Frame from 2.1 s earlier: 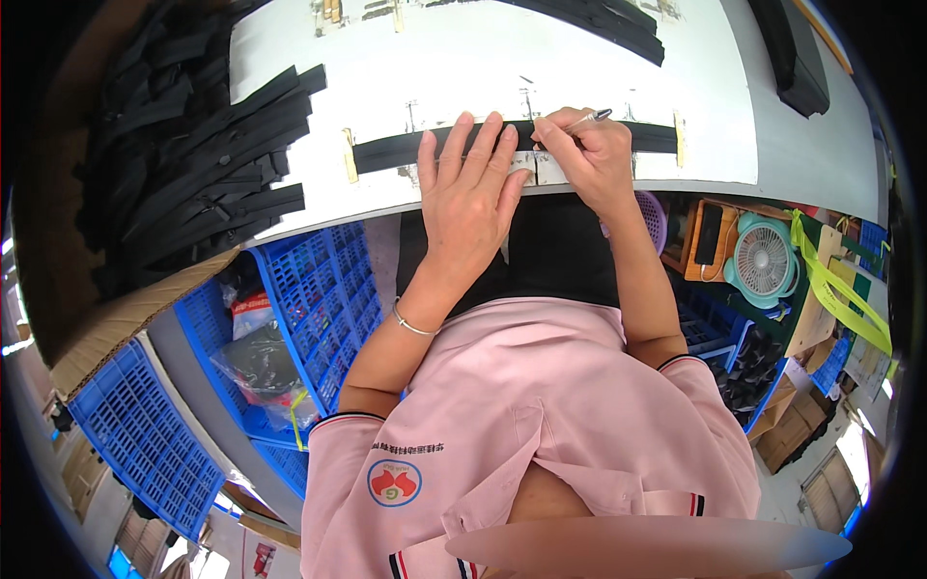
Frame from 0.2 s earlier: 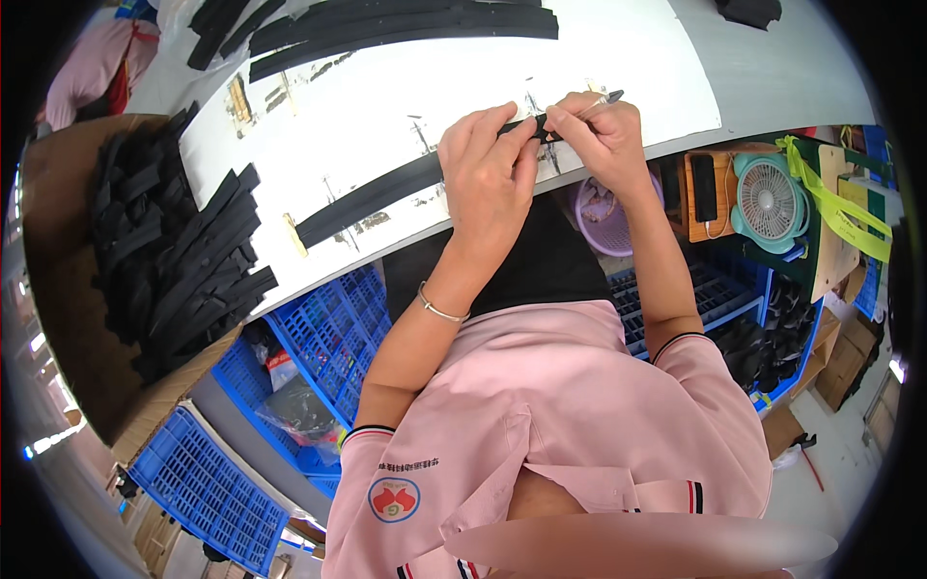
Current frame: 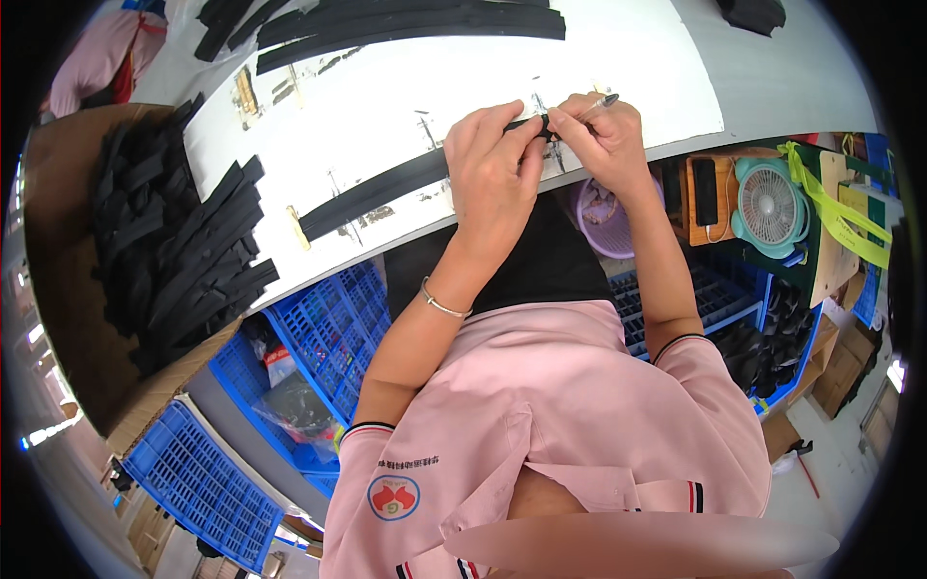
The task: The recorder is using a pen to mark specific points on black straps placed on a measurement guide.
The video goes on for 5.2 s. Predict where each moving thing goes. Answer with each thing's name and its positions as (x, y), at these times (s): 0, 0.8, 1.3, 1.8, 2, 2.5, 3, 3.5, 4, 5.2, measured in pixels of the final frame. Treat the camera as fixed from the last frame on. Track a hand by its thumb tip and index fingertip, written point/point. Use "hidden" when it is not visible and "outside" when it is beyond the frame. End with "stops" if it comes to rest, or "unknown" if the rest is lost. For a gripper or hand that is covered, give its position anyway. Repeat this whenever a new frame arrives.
pen: (591, 111) (616, 122) (603, 103) (594, 105) (602, 107) (602, 107) (563, 182) (625, 166) (420, 152) (389, 172)
black zipper strap: (446, 162) (428, 87) stops
black zipper strap: hidden hidden hidden hidden (179, 251) (267, 240) (398, 165) (442, 153) (433, 160) (433, 160)
left hand: (535, 143)/(535, 124) (493, 111)/(472, 68) (246, 227)/(236, 214) (303, 189)/(302, 177) (249, 229)/(241, 207) (355, 191)/(350, 169) (449, 205)/(417, 154) (385, 233)/(338, 202) (390, 229)/(340, 201) (390, 227)/(343, 199)
right hand: (551, 116)/(552, 121) (568, 84)/(553, 64) (558, 81)/(545, 61) (552, 83)/(539, 64) (554, 83)/(542, 65) (555, 83)/(545, 62) (539, 161)/(534, 127) (601, 131)/(594, 110) (380, 158)/(372, 153) (357, 194)/(367, 194)

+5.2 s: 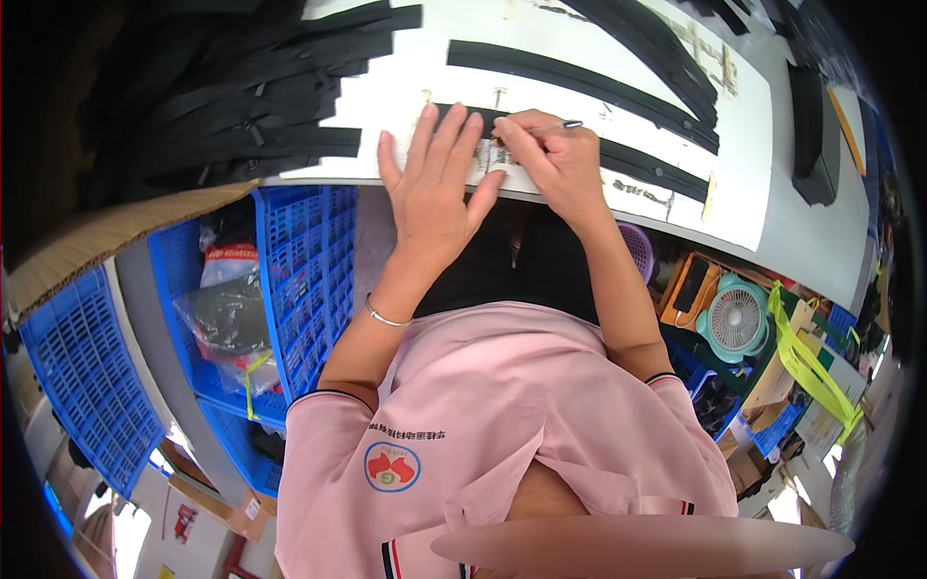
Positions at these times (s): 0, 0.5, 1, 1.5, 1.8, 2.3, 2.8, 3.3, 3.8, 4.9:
pen: (545, 130) (652, 155) (642, 153) (636, 162) (625, 159) (711, 184) (700, 177) (697, 173) (728, 194) (715, 186)
black zipper strap: (598, 151) (598, 151) (598, 151) (598, 151) (598, 151) (598, 151) (598, 151) (598, 151) (598, 117) (593, 85)
left hand: (493, 176)/(474, 123) (485, 176)/(469, 124) (573, 209)/(567, 138) (575, 204)/(578, 153) (568, 200)/(570, 153) (570, 196)/(571, 153) (645, 180)/(653, 171) (645, 174)/(652, 167) (635, 174)/(644, 134) (350, 49)/(342, 37)
right hand: (502, 128)/(501, 134) (624, 132)/(612, 138) (610, 132)/(605, 137) (605, 145)/(601, 153) (598, 148)/(597, 157) (691, 161)/(673, 164) (680, 156)/(670, 162) (674, 159)/(664, 167) (711, 167)/(697, 160) (698, 157)/(687, 146)

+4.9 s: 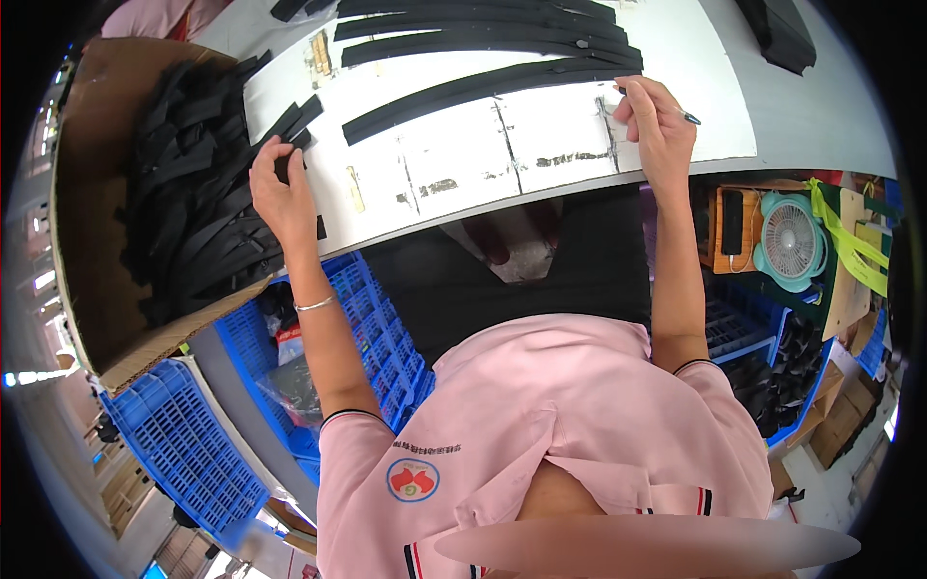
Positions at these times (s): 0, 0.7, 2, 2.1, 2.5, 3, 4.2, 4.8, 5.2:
pen: (665, 109) (665, 138) (548, 125) (488, 119) (461, 132) (456, 144) (560, 113) (551, 126) (642, 129)
black zipper strap: (232, 203) (365, 185) (499, 142) stops
left hand: (298, 152)/(288, 146) (459, 132)/(454, 122) (447, 203)/(409, 172) (450, 202)/(411, 170) (452, 200)/(414, 171) (449, 200)/(415, 169) (522, 189)/(497, 153) (517, 189)/(499, 153) (512, 190)/(497, 154)
right hand: (629, 89)/(616, 83) (623, 104)/(615, 85) (495, 127)/(482, 117) (445, 132)/(439, 128) (422, 147)/(425, 143) (423, 162)/(427, 161) (520, 115)/(521, 119) (518, 131)/(524, 140) (599, 118)/(586, 123)

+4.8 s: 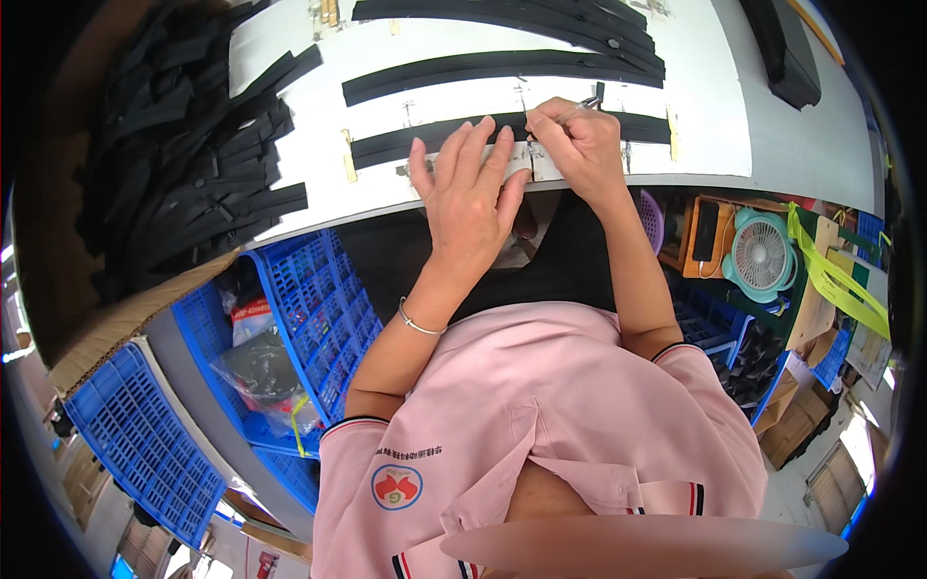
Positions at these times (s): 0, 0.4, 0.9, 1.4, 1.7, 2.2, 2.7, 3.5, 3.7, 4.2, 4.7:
pen: (568, 117) (658, 137) (667, 120) (660, 118) (666, 127) (680, 131) (689, 131) (689, 126) (663, 134) (621, 182) (664, 187)
black zipper strap: (514, 126) (514, 126) (514, 126) (514, 126) (514, 126) (517, 125) (515, 42) stops
black zipper strap: hidden hidden hidden hidden hidden hidden (203, 233) (206, 233) (340, 178) (457, 143) (514, 124)
left hand: (520, 176)/(508, 137) (514, 176)/(506, 137) (548, 163)/(545, 133) (602, 133)/(608, 119) unknown
right hand: (534, 117)/(536, 127) (619, 118)/(604, 121) (636, 105)/(625, 105) (630, 104)/(624, 106) (636, 115)/(627, 122) (644, 121)/(633, 128) (664, 113)/(649, 114) (661, 107)/(649, 102) (653, 108)/(645, 92) (603, 165)/(607, 127) (644, 155)/(657, 123)

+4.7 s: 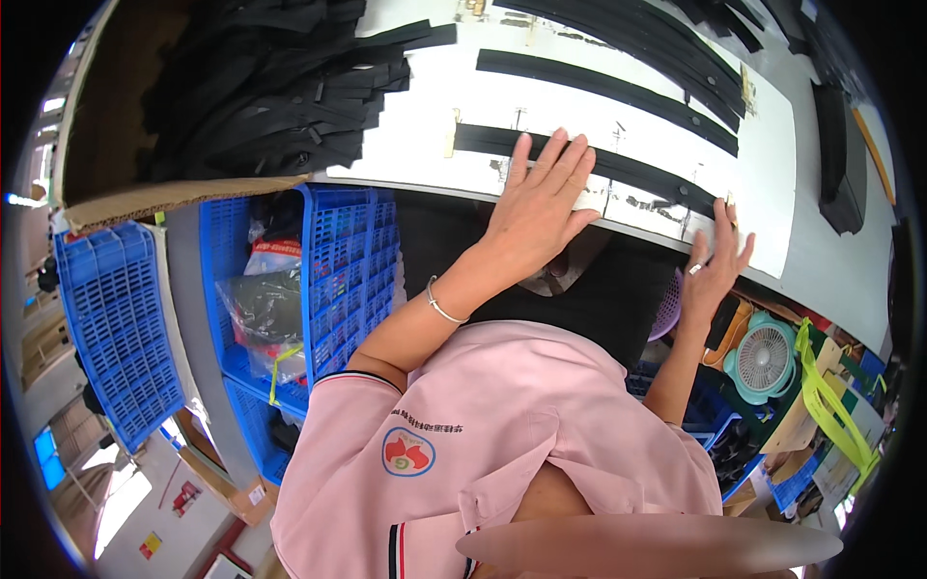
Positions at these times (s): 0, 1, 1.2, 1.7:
pen: (704, 262) (582, 133) (576, 132) (564, 140)
left hand: (591, 217)/(587, 154) (524, 201)/(500, 138) stops
right hand: (695, 229)/(716, 204) (542, 124)/(536, 119) (534, 125)/(534, 126) (529, 140)/(531, 154)

